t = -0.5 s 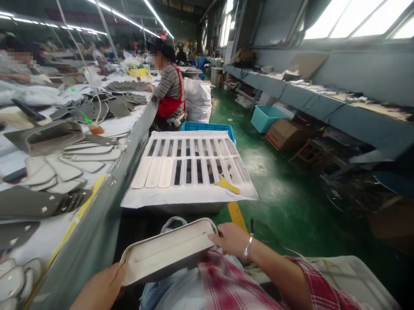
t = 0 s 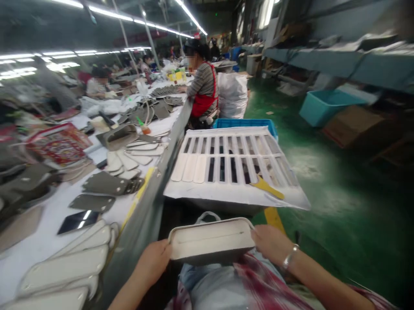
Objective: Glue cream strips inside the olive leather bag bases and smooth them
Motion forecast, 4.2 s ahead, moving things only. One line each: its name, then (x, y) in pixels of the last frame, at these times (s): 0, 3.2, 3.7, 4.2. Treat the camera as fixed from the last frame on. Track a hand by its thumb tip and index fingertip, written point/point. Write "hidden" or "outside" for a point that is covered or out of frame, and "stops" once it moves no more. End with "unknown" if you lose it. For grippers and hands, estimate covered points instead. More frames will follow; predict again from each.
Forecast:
right hand: (253, 235)/(256, 243) (204, 181)/(207, 179) (208, 196)/(206, 189) (209, 200)/(210, 198)

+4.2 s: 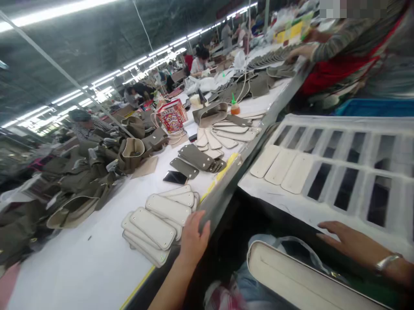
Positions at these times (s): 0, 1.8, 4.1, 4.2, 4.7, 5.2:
olive leather bag with cream lining: (304, 280) outside (335, 309) (324, 303) (323, 303) outside
left hand: (208, 223)/(207, 212) (264, 257)/(252, 265) (255, 261)/(247, 260) (258, 261)/(247, 261) (267, 268)/(257, 262) outside
right hand: (323, 237)/(321, 231) outside outside outside outside outside

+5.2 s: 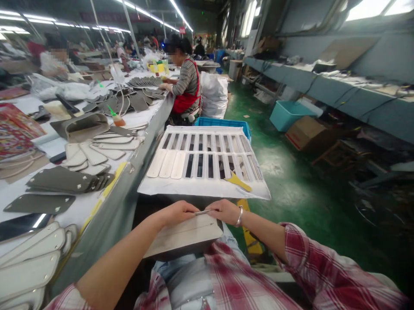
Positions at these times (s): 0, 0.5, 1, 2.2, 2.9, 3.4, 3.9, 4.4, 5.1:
olive leather bag with cream lining: (184, 237) (187, 242) (184, 236) (179, 237) (179, 235) (180, 239) (182, 238) (181, 236) (178, 229)
left hand: (196, 216)/(203, 219) (194, 225)/(205, 223) (192, 227)/(202, 214) (144, 234)/(157, 229) (183, 248)/(187, 235) (200, 246)/(200, 249) (201, 240)/(201, 242) (200, 237)/(199, 240) (184, 235)/(182, 241)
right hand: (209, 213)/(205, 216) (209, 222)/(207, 223) (205, 217)/(210, 221) (152, 227)/(151, 230) (211, 230)/(205, 218) (219, 240)/(217, 242) (218, 236)/(223, 233) (211, 234)/(209, 252) (200, 230)/(194, 245)

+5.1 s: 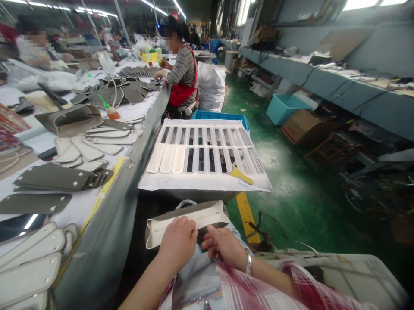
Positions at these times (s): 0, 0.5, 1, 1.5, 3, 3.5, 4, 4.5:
olive leather bag with cream lining: (187, 224) (187, 220) (185, 220) (183, 221) (196, 224) (203, 219) (201, 220) (199, 221)
left hand: (194, 230)/(192, 236) (186, 229)/(182, 230) (175, 229)/(173, 236) (150, 236)/(151, 240) (162, 247)/(149, 224) (201, 203)/(188, 185) unknown
right hand: (209, 223)/(204, 239) (199, 224)/(193, 240) (187, 228)/(180, 246) (176, 228)/(168, 247) unknown

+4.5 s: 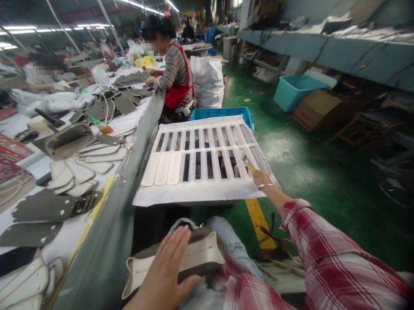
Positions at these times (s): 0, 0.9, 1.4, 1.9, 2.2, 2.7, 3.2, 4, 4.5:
olive leather bag with cream lining: (176, 263) (169, 273) (173, 259) (175, 266) (176, 264) (175, 271) (176, 267) (180, 269) (183, 274)
yellow plastic scraper: hidden (220, 234) (219, 237) (220, 242) (223, 242) (225, 251) (225, 253) (228, 257) (230, 261)
left hand: (190, 272)/(189, 235) (204, 263)/(219, 242) (198, 229)/(217, 238) (201, 228)/(206, 240) (203, 227)/(205, 243) (206, 233)/(206, 252) (207, 231)/(208, 249) (212, 235)/(217, 246) (215, 242)/(222, 245)

